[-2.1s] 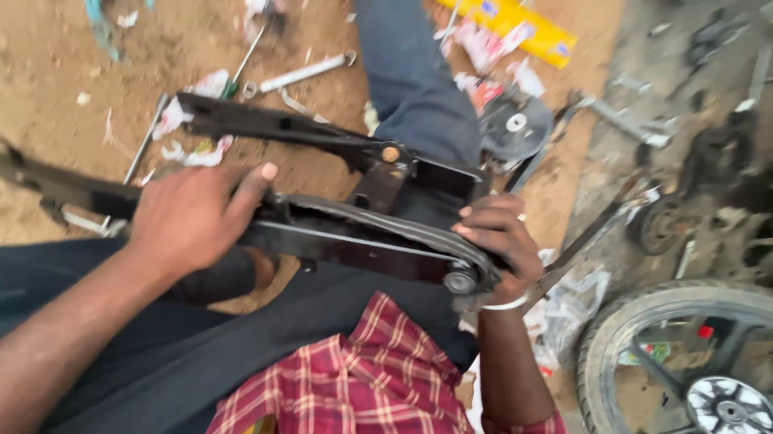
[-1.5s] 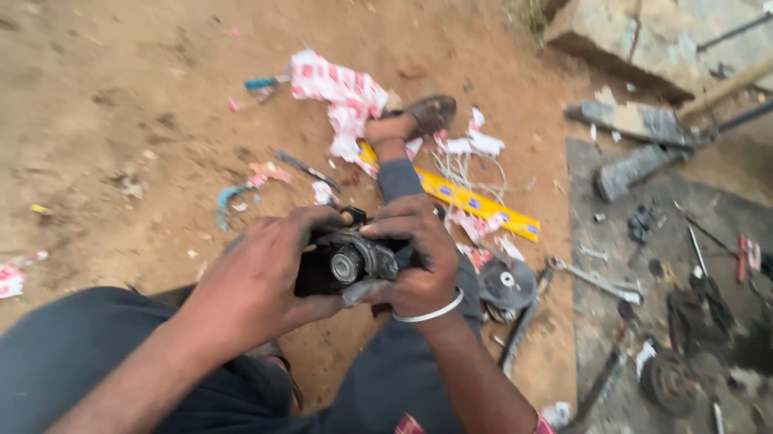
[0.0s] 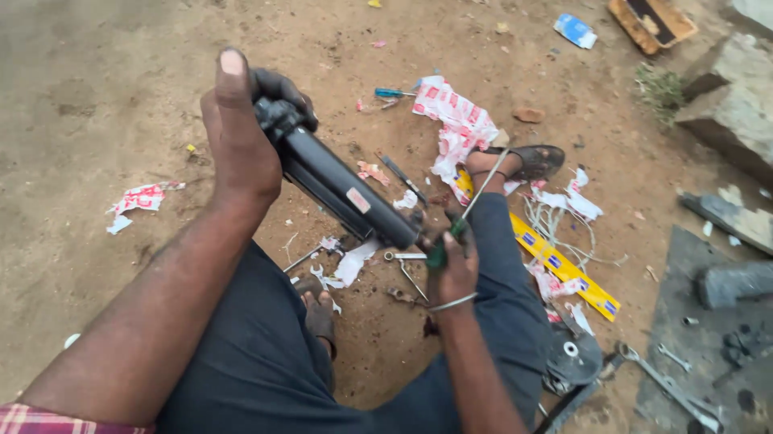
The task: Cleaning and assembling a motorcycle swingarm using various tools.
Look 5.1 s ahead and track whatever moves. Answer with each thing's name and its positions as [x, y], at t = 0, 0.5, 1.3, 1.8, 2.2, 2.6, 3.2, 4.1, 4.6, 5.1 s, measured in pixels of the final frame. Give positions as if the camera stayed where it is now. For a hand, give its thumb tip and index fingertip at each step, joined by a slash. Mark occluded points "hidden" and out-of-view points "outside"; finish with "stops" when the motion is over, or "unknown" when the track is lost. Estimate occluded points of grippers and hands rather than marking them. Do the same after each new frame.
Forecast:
black motorcycle swingarm: [338, 193] [417, 307] [470, 290] [467, 298] [457, 303] [446, 307] [437, 320] [440, 308] [440, 309] [430, 311]
green-handled screwdriver: [466, 212] [545, 332] [553, 279] [499, 316] [504, 313] [522, 266] [480, 268] [504, 322] [472, 301] [479, 330]
black rubber chain slider: [273, 118] [416, 212] [459, 209] [460, 210] [452, 217] [441, 222] [425, 225] [435, 223] stops
left hand: [218, 61]/[293, 101] [402, 154]/[435, 207] [462, 220]/[468, 185] [450, 224]/[451, 194] [446, 209]/[449, 196] [430, 218]/[438, 200] [415, 245]/[423, 202] [425, 246]/[439, 205] [425, 242]/[427, 209] [422, 237]/[425, 200]
right hand: [441, 235]/[444, 214] [502, 354]/[508, 321] [537, 322]/[535, 285] [522, 363]/[533, 332] [537, 360]/[541, 327] [558, 305]/[553, 274] [505, 296]/[503, 275] [520, 369]/[522, 329] [470, 335]/[476, 303] [491, 384]/[493, 343]

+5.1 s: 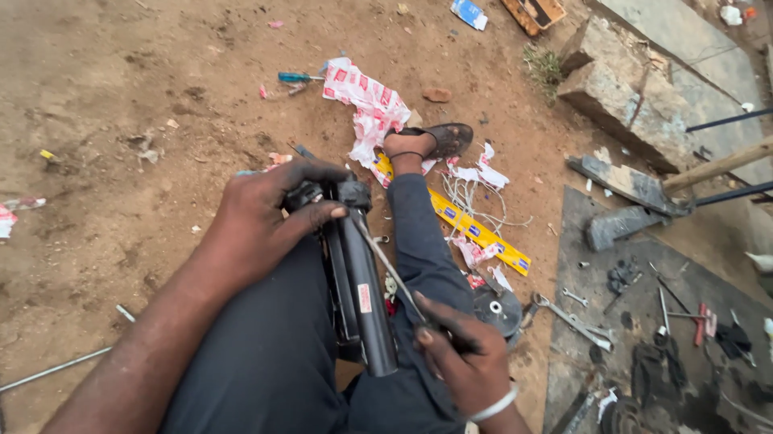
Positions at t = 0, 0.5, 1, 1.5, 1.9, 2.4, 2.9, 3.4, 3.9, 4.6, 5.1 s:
black motorcycle swingarm: [358, 283] [360, 287] [356, 291] [356, 291] [357, 293] [353, 288] [362, 293] [363, 292] [362, 285] [325, 282] [288, 270]
green-handled screwdriver: [408, 295] [403, 275] [413, 283] [419, 299] [405, 298] [409, 283] [430, 299] [418, 291] [403, 278] [442, 273] [313, 210]
black rubber chain slider: [353, 193] [357, 194] [356, 200] [358, 200] [360, 200] [358, 197] [371, 204] [370, 203] [368, 190] [330, 199] [286, 205]
left hand: [340, 211]/[338, 173] [343, 213]/[343, 181] [339, 222]/[346, 184] [342, 220]/[349, 185] [344, 219]/[347, 186] [346, 215]/[349, 182] [347, 220]/[356, 188] [348, 216]/[360, 186] [346, 215]/[356, 180] [321, 214]/[315, 176] [279, 197]/[262, 168]
right hand: [425, 341]/[422, 304] [407, 316]/[407, 283] [422, 313]/[426, 283] [433, 350]/[436, 310] [406, 344]/[414, 308] [414, 321]/[425, 290] [444, 352]/[448, 317] [423, 335]/[431, 306] [392, 314]/[405, 286] [404, 314]/[419, 302] [297, 247]/[310, 218]

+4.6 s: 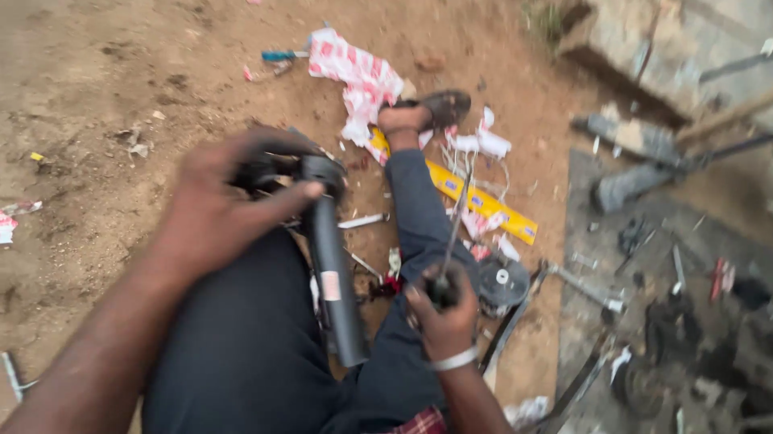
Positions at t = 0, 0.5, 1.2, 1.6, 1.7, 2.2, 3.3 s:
black motorcycle swingarm: [324, 263] [285, 251] [323, 248] [307, 264] [301, 268] [256, 282] [318, 253]
green-handled screwdriver: [451, 247] [314, 187] [337, 192] [335, 195] [339, 199] [344, 196] [393, 223]
black rubber chain slider: [324, 175] [282, 183] [301, 169] [290, 186] [282, 183] [263, 185] [379, 193]
left hand: [314, 191]/[306, 151] [270, 175]/[249, 145] [312, 174]/[292, 148] [291, 178]/[268, 165] [264, 191]/[258, 183] [178, 196]/[173, 203] [389, 200]/[382, 159]
right hand: [412, 290]/[427, 277] [300, 226]/[312, 196] [317, 218]/[321, 204] [318, 223]/[319, 208] [320, 221]/[321, 207] [326, 210]/[326, 201] [386, 239]/[375, 206]

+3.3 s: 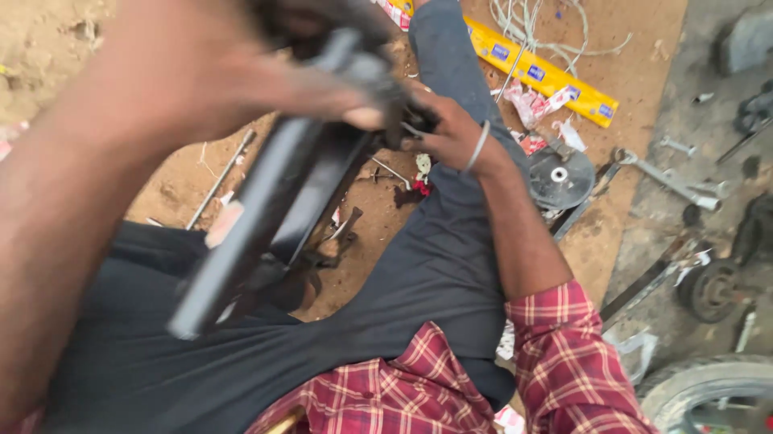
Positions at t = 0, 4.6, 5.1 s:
black motorcycle swingarm: [296, 187] hidden [284, 221]
green-handled screwdriver: [413, 128] hidden [349, 126]

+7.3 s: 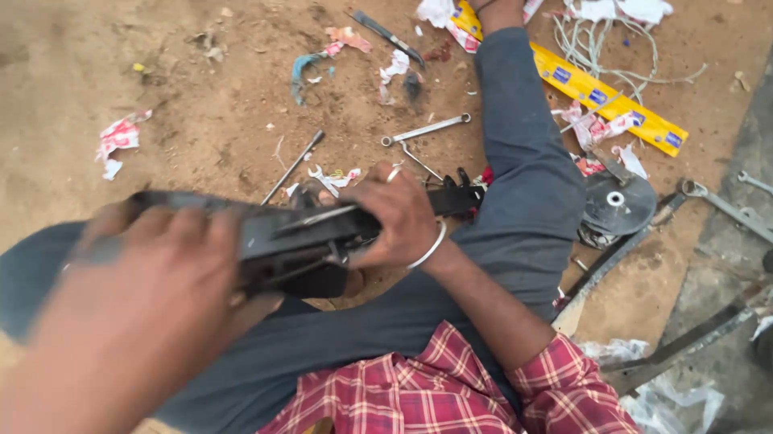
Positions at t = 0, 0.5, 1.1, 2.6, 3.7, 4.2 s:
black motorcycle swingarm: [284, 241] [280, 243] [256, 245] [243, 194] [236, 217] [235, 204]
green-handled screwdriver: [344, 212] [368, 201] [342, 188] hidden [300, 158] [295, 166]
black rubber chain slider: [272, 263] [170, 276] [181, 246] hidden [145, 214] [143, 192]
left hand: [263, 292]/[216, 225] [308, 242]/[290, 216] [302, 224]/[278, 200] [287, 152]/[255, 122] [260, 204]/[238, 174] [266, 186]/[241, 151]
right hand: [339, 254]/[344, 195] [347, 242]/[345, 188] [338, 219]/[331, 172] [305, 141]/[301, 119] [299, 211]/[303, 159] [297, 195]/[297, 148]

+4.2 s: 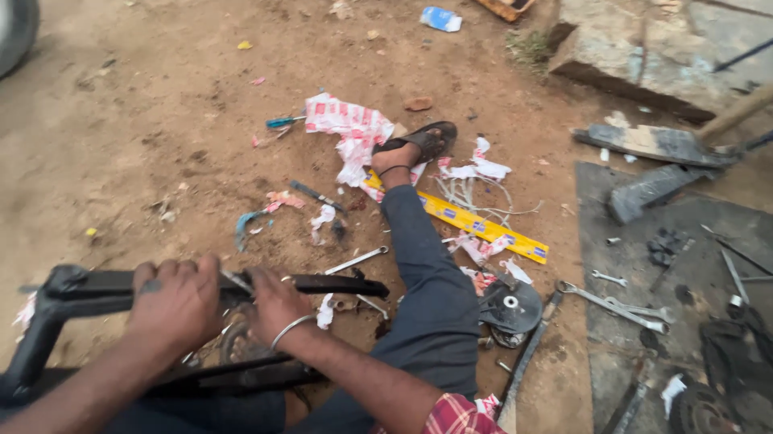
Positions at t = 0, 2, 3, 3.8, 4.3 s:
black motorcycle swingarm: [187, 319] [204, 276] [220, 318] [198, 316] [195, 309]
green-handled screwdriver: [245, 287] hidden [264, 348] [280, 296] [244, 272]
black rubber chain slider: [109, 306] hidden [206, 281] [204, 281] [190, 279]
left hand: [218, 301]/[203, 273] [244, 259]/[226, 213] [206, 280]/[199, 255] [201, 280]/[193, 261] [184, 285]/[185, 274]

